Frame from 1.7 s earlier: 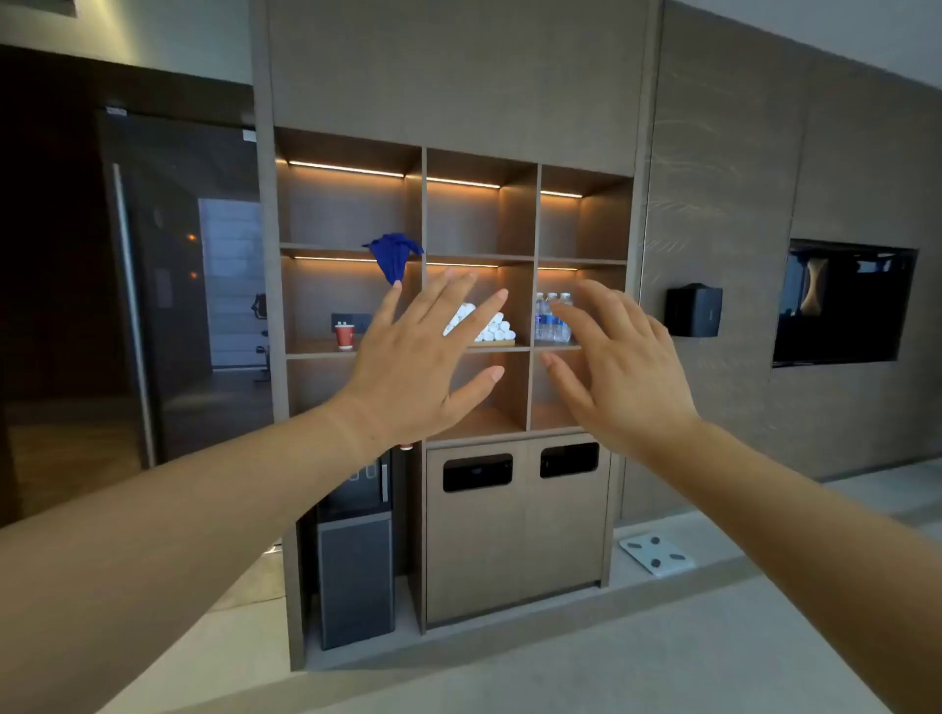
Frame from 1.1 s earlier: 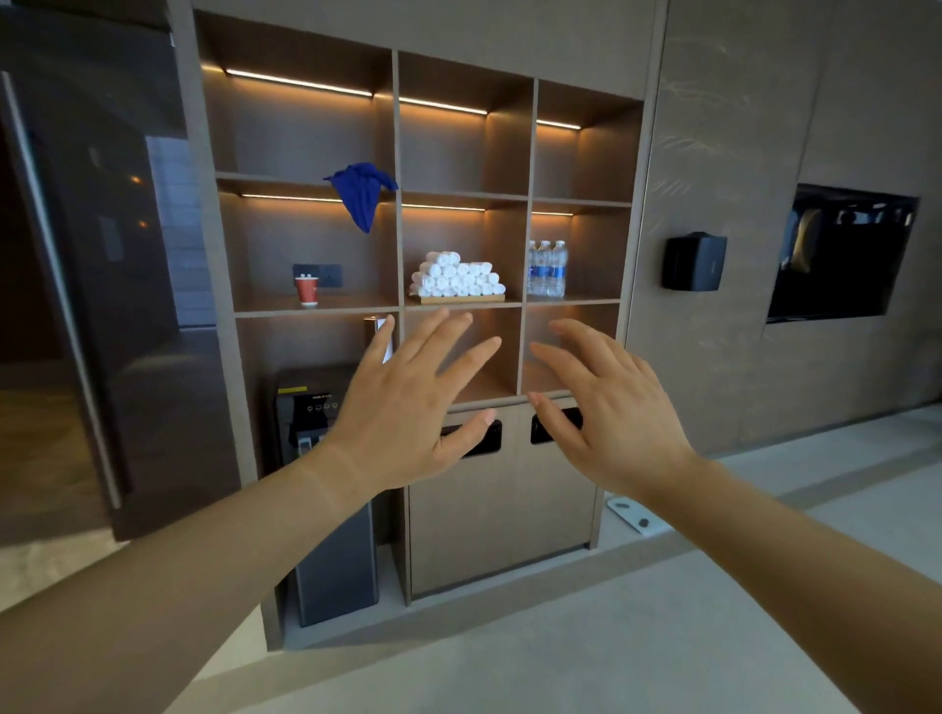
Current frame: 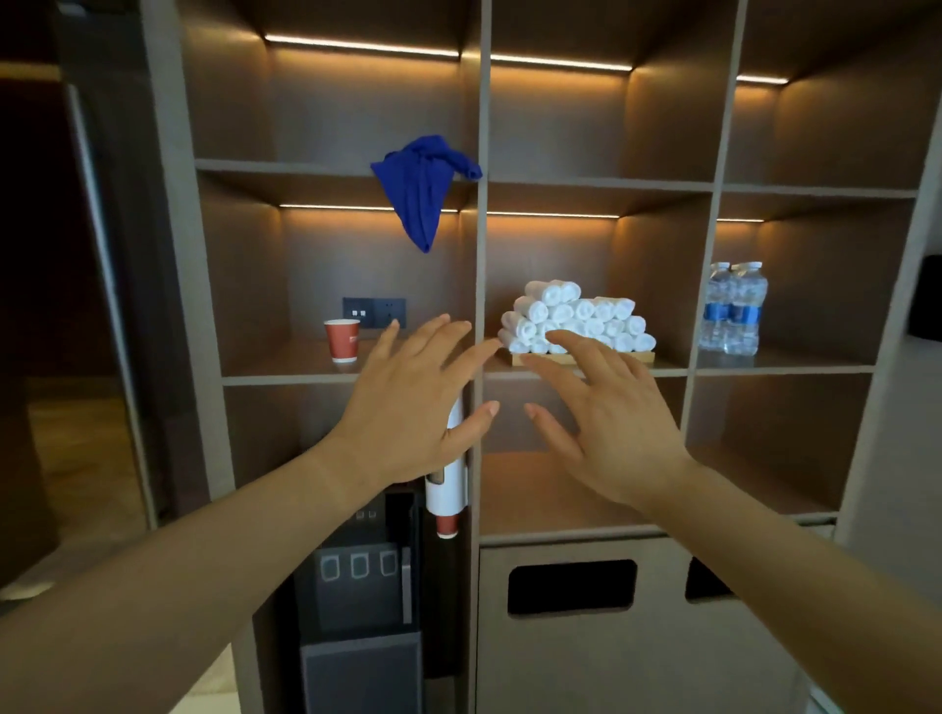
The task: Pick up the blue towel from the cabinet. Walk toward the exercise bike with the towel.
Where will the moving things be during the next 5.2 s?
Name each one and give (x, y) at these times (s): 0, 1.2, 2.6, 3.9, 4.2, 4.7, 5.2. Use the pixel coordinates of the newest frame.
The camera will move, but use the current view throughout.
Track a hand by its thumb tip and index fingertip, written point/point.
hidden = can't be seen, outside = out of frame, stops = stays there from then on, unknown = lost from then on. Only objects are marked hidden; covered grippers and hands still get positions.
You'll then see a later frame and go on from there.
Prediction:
blue towel: (421, 184) (421, 184) (375, 277) hidden hidden hidden hidden
left hand: (496, 403)/(488, 348) (428, 205)/(428, 171) (366, 257)/(363, 235) unknown
right hand: (534, 405)/(532, 363) (432, 200)/(436, 172) (381, 259)/(370, 242) unknown

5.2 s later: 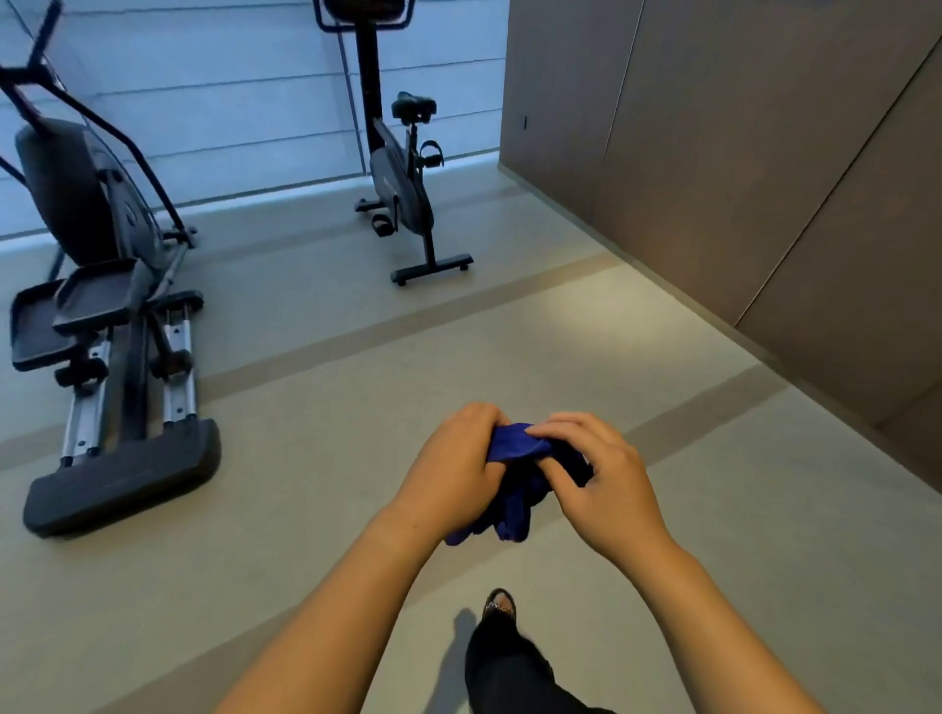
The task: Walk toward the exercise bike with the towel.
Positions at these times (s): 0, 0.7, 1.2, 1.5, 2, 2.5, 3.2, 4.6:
blue towel: (517, 478) (477, 185) (493, 104) (514, 95) (528, 61) (519, 34) (505, 29) (449, 0)
left hand: (503, 442)/(508, 442) (487, 169)/(482, 166) (481, 89)/(481, 84) (499, 81)/(496, 78) (531, 56)/(532, 49) (517, 21)/(524, 16) (498, 18)/(498, 13) outside
right hand: (542, 460)/(523, 435) (479, 188)/(479, 158) (511, 109)/(501, 97) (528, 87)/(522, 78) (534, 50)/(528, 44) (525, 33)/(523, 23) (506, 13)/(502, 10) (449, 1)/(448, 1)

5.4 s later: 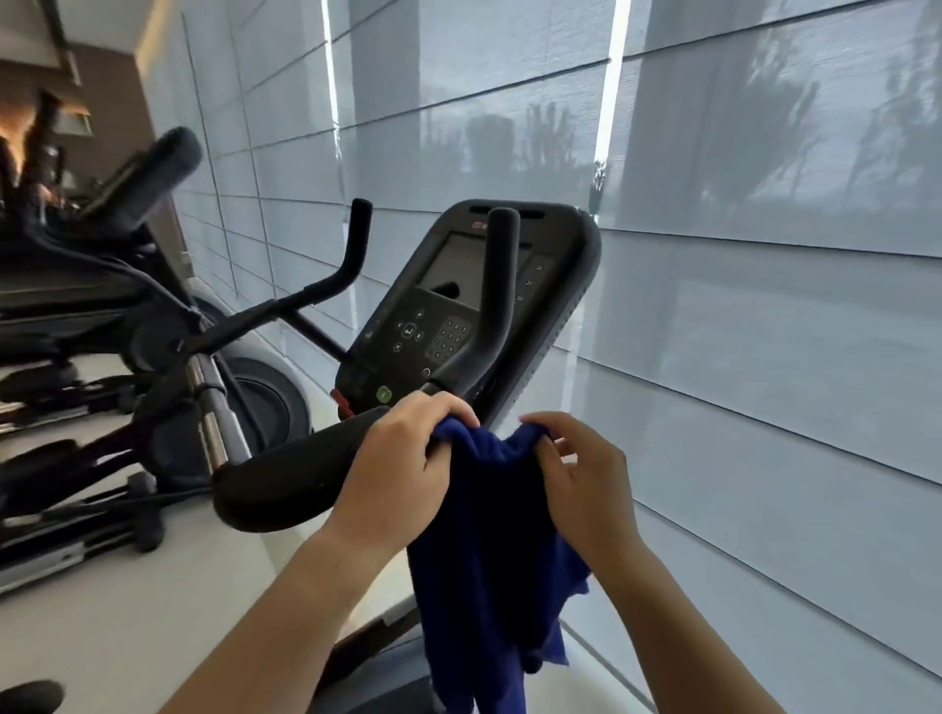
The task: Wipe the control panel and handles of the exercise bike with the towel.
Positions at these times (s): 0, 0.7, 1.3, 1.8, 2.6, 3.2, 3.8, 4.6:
blue towel: (490, 552) (378, 525) (338, 535) (354, 534) (313, 534) (340, 531) (369, 516) (377, 511)
left hand: (442, 435)/(477, 426) (406, 421)/(384, 383) (313, 473)/(318, 385) (271, 474)/(308, 421) (284, 448)/(316, 443) (355, 428)/(368, 423) (407, 450)/(416, 386) (417, 418)/(438, 376)
right hand: (541, 437)/(512, 424) (391, 378)/(376, 365) (316, 417)/(354, 390) (340, 416)/(378, 385) (329, 448)/(345, 411) (393, 469)/(396, 419) (455, 428)/(425, 394) (452, 420)/(437, 394)

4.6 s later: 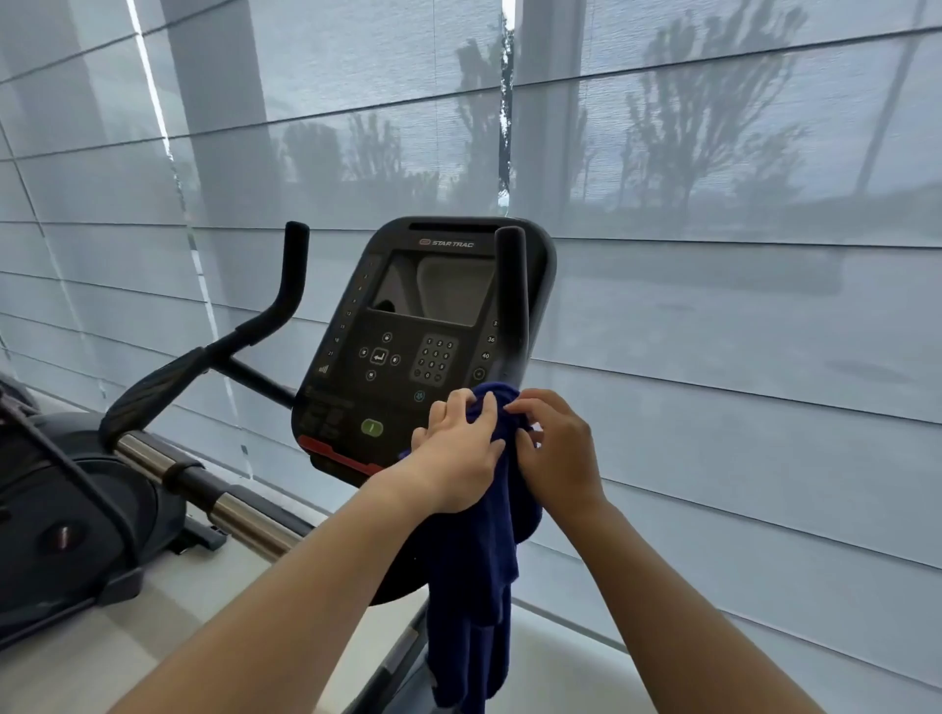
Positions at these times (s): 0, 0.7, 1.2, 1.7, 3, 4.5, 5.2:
blue towel: (480, 537) (484, 459) (481, 504) (467, 518) (508, 344) (503, 353) (517, 422)
left hand: (501, 435)/(495, 392) (475, 409)/(446, 366) (442, 478)/(450, 411) (446, 489)/(452, 418) (472, 277)/(483, 226) (483, 282)/(511, 212) (472, 359)/(501, 338)
right hand: (525, 430)/(504, 409) (469, 376)/(482, 327) (472, 411)/(466, 384) (468, 418)/(476, 395) (522, 260)/(512, 241) (505, 309)/(504, 250) (518, 361)/(495, 342)

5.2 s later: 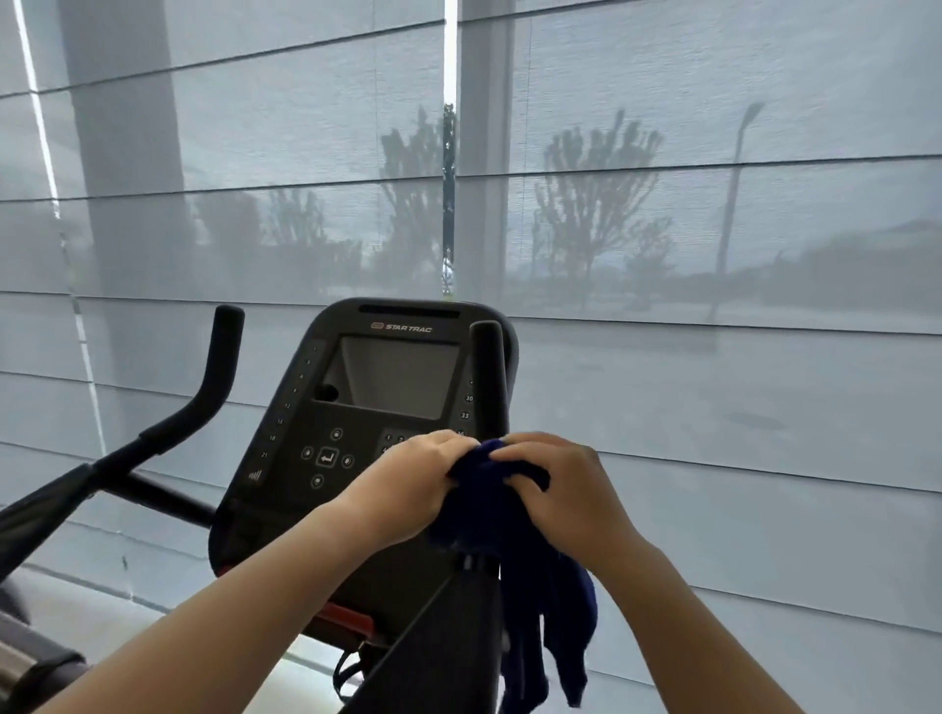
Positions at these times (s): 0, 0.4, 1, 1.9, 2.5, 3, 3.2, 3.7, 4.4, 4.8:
blue towel: (518, 548) (518, 557) (513, 515) (496, 470) (484, 646) (464, 705) outside outside outside outside
left hand: (459, 472)/(488, 444) (510, 514)/(503, 449) (488, 438)/(507, 400) (471, 449)/(494, 391) (427, 592)/(454, 504) (386, 697)/(420, 634) (415, 655)/(435, 607) outside/(362, 688) (331, 684)/(376, 608) outside/(364, 627)
right hand: (513, 472)/(487, 451) (521, 535)/(508, 487) (530, 443)/(506, 429) (512, 435)/(496, 387) (483, 533)/(445, 501) (426, 657)/(420, 597) (440, 620)/(439, 558) (368, 701)/(375, 620) (400, 642)/(420, 559) (373, 706)/(398, 610)

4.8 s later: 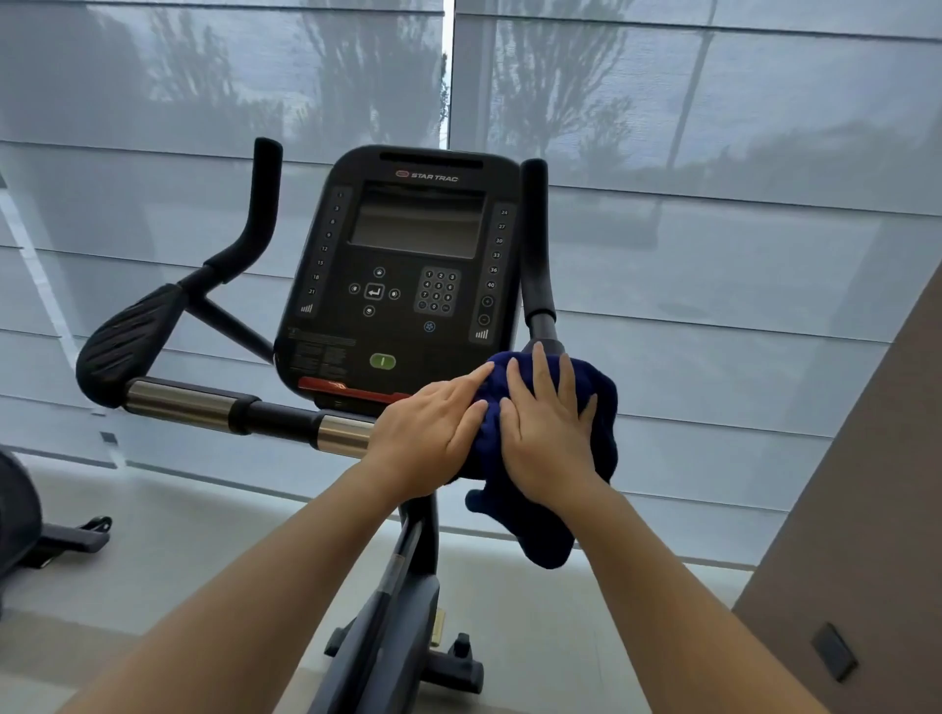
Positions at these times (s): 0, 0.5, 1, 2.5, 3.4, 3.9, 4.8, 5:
blue towel: (533, 449) (533, 456) (541, 459) (537, 486) (517, 488) (454, 495) (429, 469) (426, 469)
left hand: (481, 401)/(494, 358) (480, 407)/(493, 365) (541, 381)/(520, 337) (526, 414)/(503, 361) (505, 480)/(494, 385) (413, 465)/(411, 398) (365, 454)/(360, 424) (367, 454)/(362, 427)
right hand: (508, 397)/(510, 352) (510, 389)/(501, 351) (554, 389)/(548, 347) (536, 414)/(519, 382) (521, 474)/(515, 403) (435, 485)/(432, 409) (390, 450)/(400, 444) (389, 445)/(400, 439)

